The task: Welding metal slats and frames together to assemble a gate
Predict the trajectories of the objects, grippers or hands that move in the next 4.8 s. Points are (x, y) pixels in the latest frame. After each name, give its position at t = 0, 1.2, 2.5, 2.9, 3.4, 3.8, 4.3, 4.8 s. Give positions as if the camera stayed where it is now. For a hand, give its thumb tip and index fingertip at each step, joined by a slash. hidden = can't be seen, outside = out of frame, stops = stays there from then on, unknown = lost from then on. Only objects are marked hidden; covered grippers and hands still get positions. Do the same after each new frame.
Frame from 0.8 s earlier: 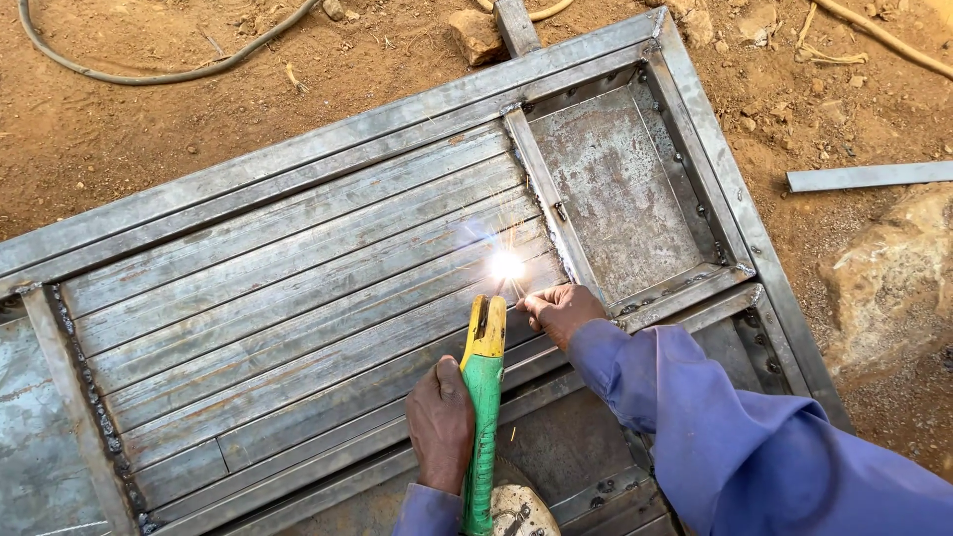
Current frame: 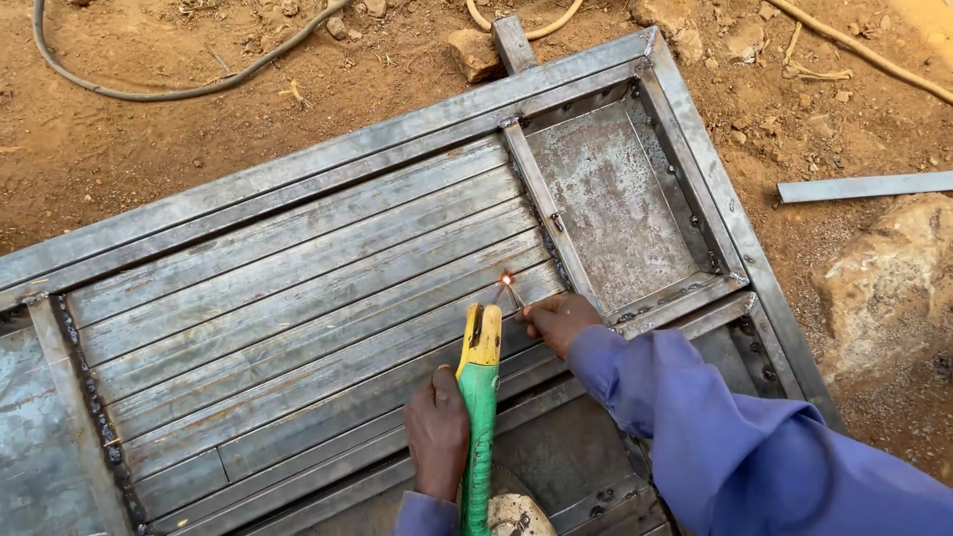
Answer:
right hand: (527, 310)/(519, 326) (533, 323)/(526, 339) (529, 315)/(525, 339) (530, 322)/(524, 339) (539, 329)/(550, 344) (527, 316)/(525, 338) (529, 327)/(523, 341) (526, 317)/(528, 337)

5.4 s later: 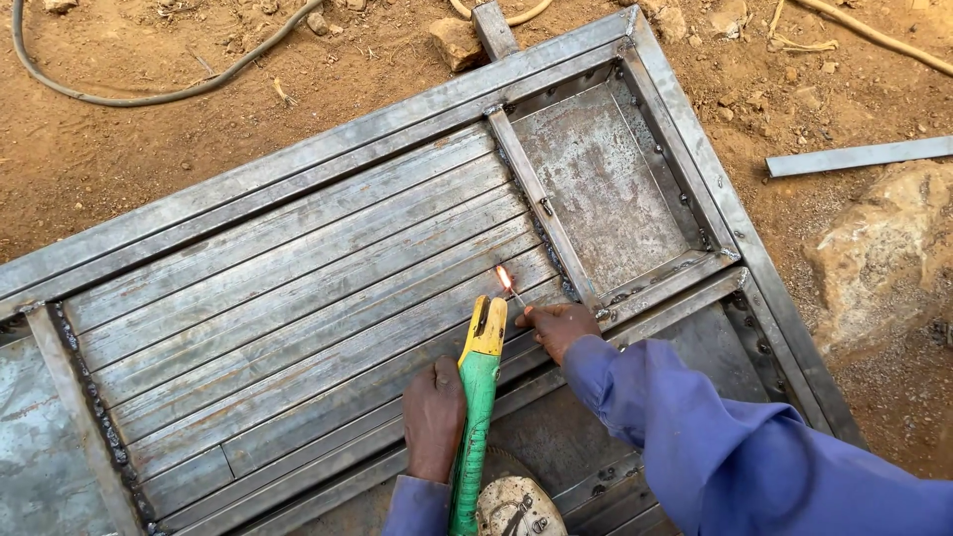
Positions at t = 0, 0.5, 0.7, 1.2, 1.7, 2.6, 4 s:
short thin metal rod: (517, 296) (518, 297) (518, 300) hidden hidden (521, 302) (554, 356)
right hand: (527, 310)/(518, 321) (527, 307)/(521, 322) (527, 312)/(521, 323) (525, 324)/(529, 327) (538, 313)/(531, 318) (528, 306)/(525, 325) (560, 373)/(560, 370)

